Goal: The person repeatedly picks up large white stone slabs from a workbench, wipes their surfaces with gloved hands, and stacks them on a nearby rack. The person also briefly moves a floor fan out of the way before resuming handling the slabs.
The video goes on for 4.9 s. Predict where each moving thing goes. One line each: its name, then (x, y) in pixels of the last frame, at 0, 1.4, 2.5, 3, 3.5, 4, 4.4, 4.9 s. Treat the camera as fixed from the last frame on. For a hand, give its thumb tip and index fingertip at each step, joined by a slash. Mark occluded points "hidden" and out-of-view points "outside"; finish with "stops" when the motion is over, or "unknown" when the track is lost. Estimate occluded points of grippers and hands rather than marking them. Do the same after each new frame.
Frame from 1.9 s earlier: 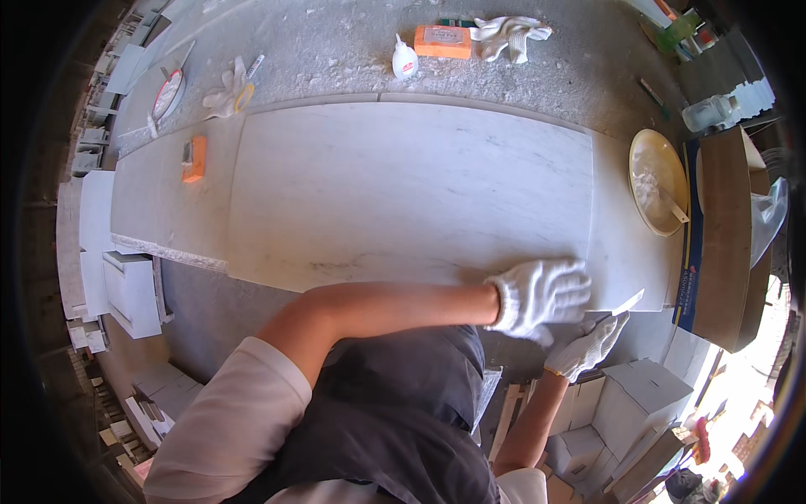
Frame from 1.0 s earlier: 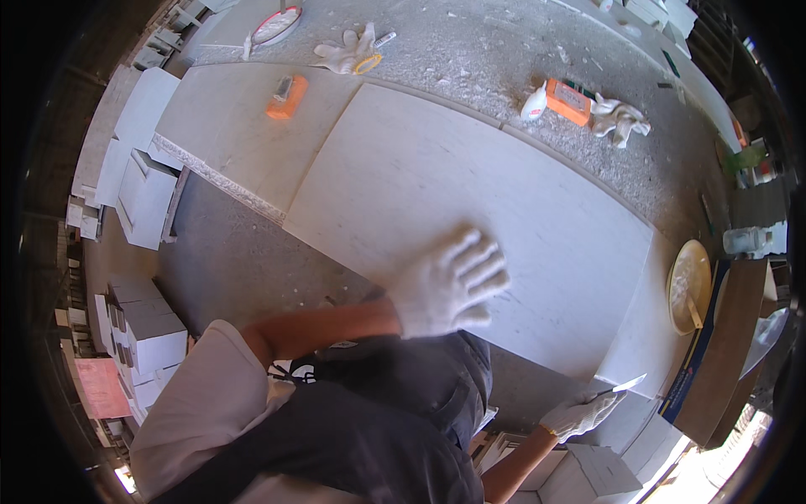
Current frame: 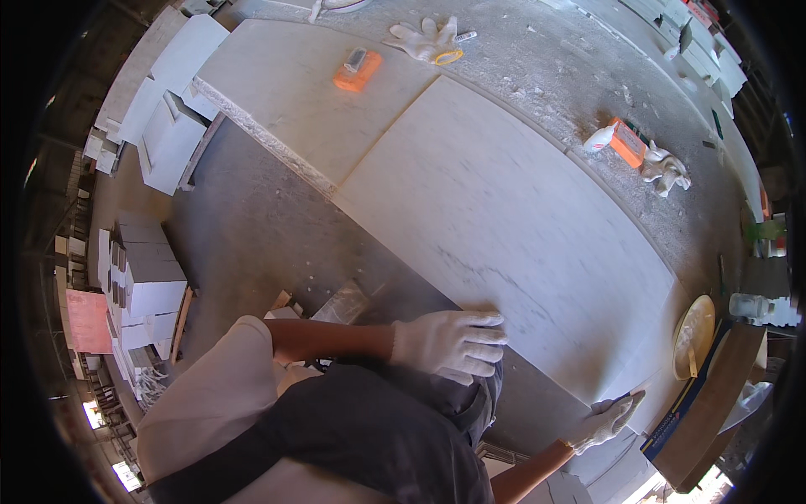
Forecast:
white marble slab: (510, 229) (518, 235) (516, 234) (491, 264) (494, 263) (502, 256) (501, 248) (509, 245)
metal scraper blade: (622, 398) (682, 347) stops
left hand: (473, 380)/(501, 358) (369, 207)/(359, 175) (369, 181)/(357, 162) (343, 194)/(333, 176) (355, 196)/(353, 171) (384, 146)/(371, 118) (400, 120)/(390, 115) (408, 113)/(392, 122)
right hand: (633, 401)/(639, 393) (633, 407)/(633, 403) (593, 402)/(583, 393) (581, 432)/(569, 421) (594, 403)/(585, 397) (589, 404)/(589, 397) stops

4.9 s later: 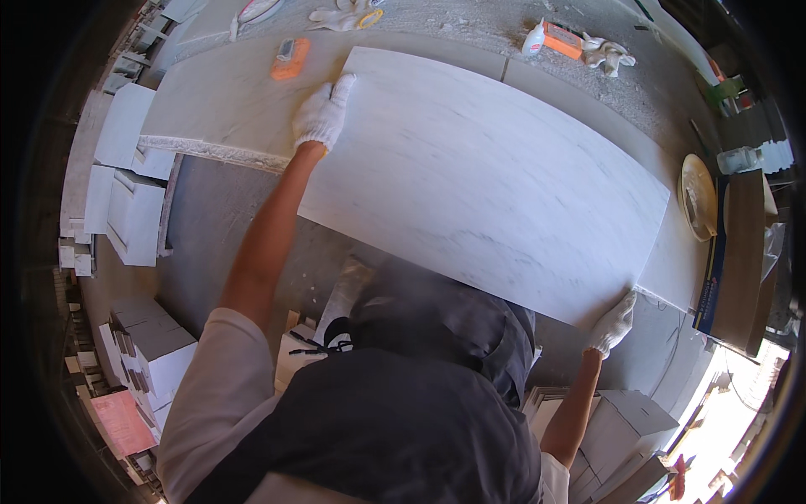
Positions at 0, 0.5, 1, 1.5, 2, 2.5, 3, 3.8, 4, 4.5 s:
left hand: (349, 77)/(336, 95) (348, 75)/(335, 87) (346, 75)/(332, 87) (346, 76)/(334, 88) (349, 76)/(335, 94) (355, 79)/(344, 97) (363, 78)/(361, 99) (362, 77)/(360, 98) (358, 78)/(357, 99) (350, 78)/(336, 95)
right hand: (632, 295)/(627, 289) (595, 267)/(631, 261) (393, 251)/(396, 207) (610, 347)/(610, 340) (589, 325)/(611, 319) (614, 322)/(626, 316) (582, 212)/(579, 206) (599, 221)/(594, 218) (633, 264)/(626, 257) (634, 284)/(628, 280)

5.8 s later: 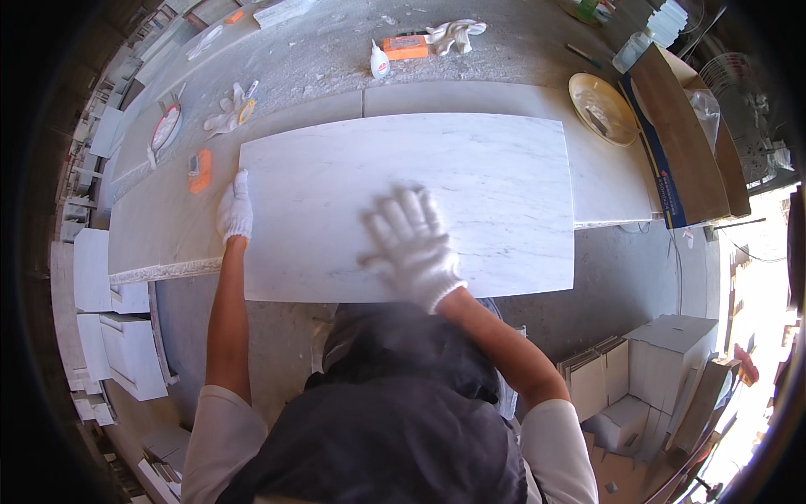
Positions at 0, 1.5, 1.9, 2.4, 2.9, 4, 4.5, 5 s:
white marble slab: (409, 204) (424, 210) (426, 210) (405, 222) (390, 213) (404, 207) (403, 203) (412, 215)
left hand: (241, 173)/(238, 180) (230, 182)/(228, 189) (232, 179)/(230, 189) (231, 182)/(229, 189) (237, 180)/(235, 190) (238, 177)/(237, 187) (235, 180)/(231, 187) (460, 206)/(466, 168)
right hand: (368, 259)/(376, 209) (570, 269)/(566, 260) (568, 268)/(567, 261) (420, 228)/(434, 183) (519, 147)/(546, 125) (536, 242)/(562, 224) (562, 254)/(580, 242) (558, 264)/(578, 250)

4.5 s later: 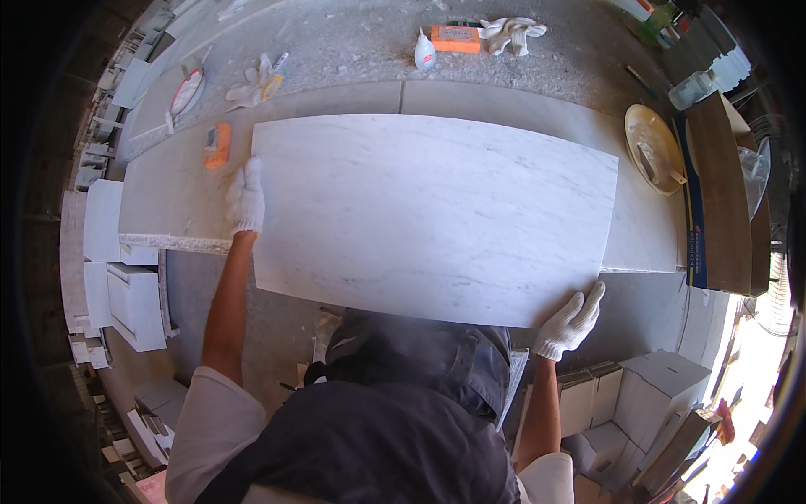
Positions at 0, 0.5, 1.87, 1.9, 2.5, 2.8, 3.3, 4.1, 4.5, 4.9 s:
white marble slab: (431, 217) (437, 222) (430, 217) (428, 217) (420, 214) (409, 220) (409, 218) (412, 220) (422, 222) (421, 221)
left hand: (254, 161)/(249, 165) (490, 231)/(503, 192) (536, 210)/(530, 187) (526, 217)/(520, 194) (236, 276)/(240, 272) (249, 287)/(277, 276) (243, 281)/(273, 261) (262, 271)/(293, 251) (243, 262)/(267, 241) (235, 240)/(256, 224)
right hand: (581, 294)/(601, 286) (575, 301)/(597, 291) (590, 302)/(600, 289) (591, 302)/(601, 289) (597, 299)/(607, 285) (584, 319)/(590, 310) (552, 317)/(567, 304) (543, 318)/(550, 302) (530, 334)/(534, 310) (528, 341)/(527, 314)

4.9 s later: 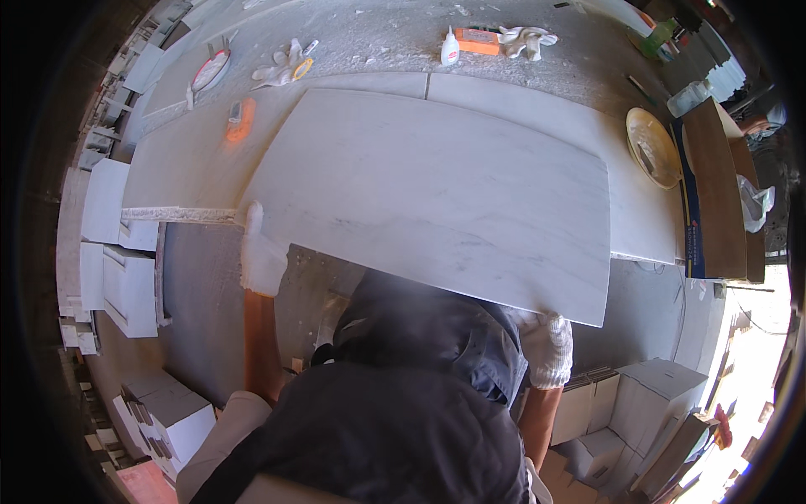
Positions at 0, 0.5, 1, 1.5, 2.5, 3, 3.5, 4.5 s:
white marble slab: (443, 195) (432, 195) (430, 195) (438, 194) (427, 181) (434, 165) (433, 164) (426, 161)
left hand: (254, 206)/(275, 194) (266, 217)/(285, 207) (284, 237)/(310, 226) (288, 238)/(318, 222) (261, 212)/(291, 198) (260, 205)/(290, 182) stops
right hand: (540, 318)/(538, 294) (561, 310)/(543, 300) (565, 292)/(549, 272) (527, 300)/(541, 277) (624, 280)/(577, 247) (627, 271)/(576, 239) (624, 268)/(567, 249) (624, 266)/(567, 248)

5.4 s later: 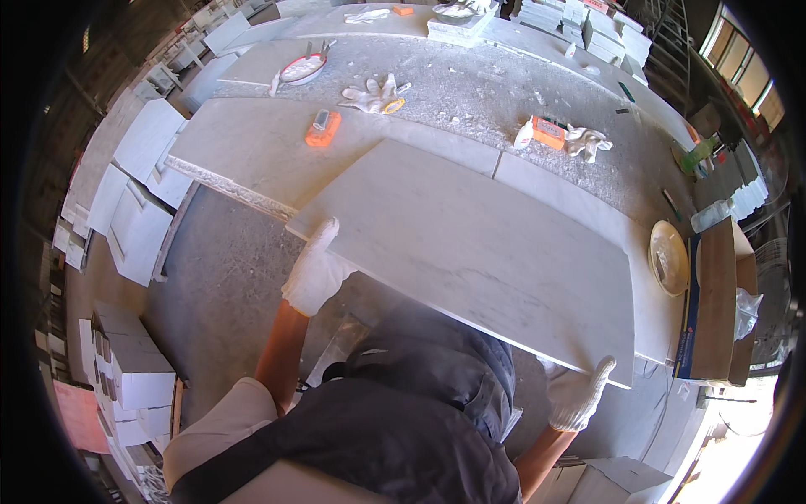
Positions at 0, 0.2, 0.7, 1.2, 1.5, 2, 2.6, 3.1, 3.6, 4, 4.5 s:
white marble slab: (485, 248) (487, 249) (487, 239) (483, 244) (481, 251) (481, 251) (478, 257) (490, 228) (505, 197) stops
left hand: (332, 221)/(356, 223) (333, 222)/(358, 220) (336, 225)/(363, 221) (346, 240)/(364, 230) (353, 259)/(375, 257) (350, 256)/(374, 256) (356, 257)/(383, 256) (359, 218)/(379, 215) (369, 186)/(380, 185) stops
right hand: (606, 359)/(584, 336) (611, 358)/(585, 335) (616, 356)/(588, 326) (602, 355)/(571, 328) (561, 350)/(549, 335) (526, 365)/(526, 352) (527, 393)/(524, 383) (569, 324)/(562, 312) (617, 284)/(602, 266) (618, 288)/(599, 271) (619, 288)/(596, 275)

